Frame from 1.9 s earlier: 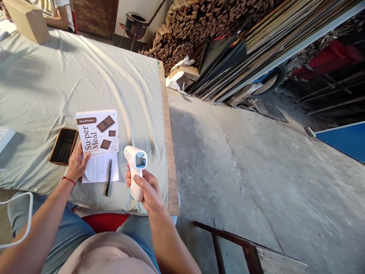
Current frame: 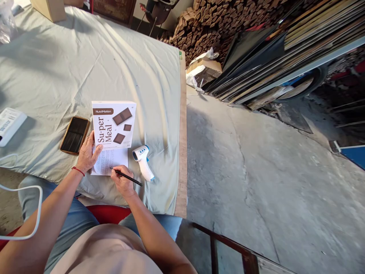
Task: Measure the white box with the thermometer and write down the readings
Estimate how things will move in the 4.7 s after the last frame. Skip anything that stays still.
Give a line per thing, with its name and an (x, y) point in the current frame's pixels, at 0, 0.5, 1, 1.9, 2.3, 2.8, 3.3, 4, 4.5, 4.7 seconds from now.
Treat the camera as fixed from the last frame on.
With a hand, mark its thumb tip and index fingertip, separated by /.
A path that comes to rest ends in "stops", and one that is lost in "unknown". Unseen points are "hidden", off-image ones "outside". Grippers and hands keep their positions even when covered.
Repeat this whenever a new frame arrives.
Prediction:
white and blue infrared thermometer: (143, 161) (143, 161) (143, 161) (143, 161) (143, 161) (143, 161) (141, 156) (126, 130) (124, 129) (126, 132)
black pen: (127, 177) (127, 177) (127, 177) (128, 178) (128, 177) (133, 181) (118, 174) stops
right hand: (113, 170)/(110, 173) (113, 171)/(112, 172) (113, 170)/(111, 172) (116, 170)/(114, 172) (116, 170)/(115, 172) (121, 169)/(116, 169) (139, 163)/(144, 155) (120, 133)/(119, 138) stops

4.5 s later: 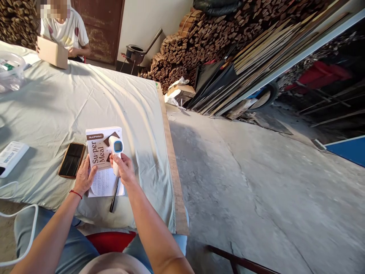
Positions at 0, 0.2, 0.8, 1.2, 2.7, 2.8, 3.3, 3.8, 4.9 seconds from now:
white and blue infrared thermometer: (116, 151) (117, 154) (134, 175) (134, 178) (138, 186) stops
black pen: (114, 195) (114, 195) (114, 195) (114, 195) (123, 199) (123, 199) (123, 199) stops
right hand: (112, 154)/(113, 161) (113, 156)/(113, 162) (130, 182)/(132, 178) (127, 186)/(123, 182) (112, 192)/(110, 194) (112, 192)/(110, 194) (112, 191)/(111, 194) stops

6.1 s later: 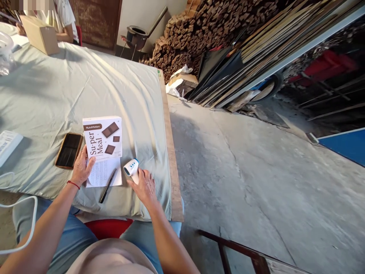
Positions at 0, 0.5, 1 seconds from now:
white and blue infrared thermometer: (133, 170) (116, 143) (114, 142)
right hand: (131, 180)/(136, 169) (111, 146)/(112, 152) (108, 145)/(110, 148)

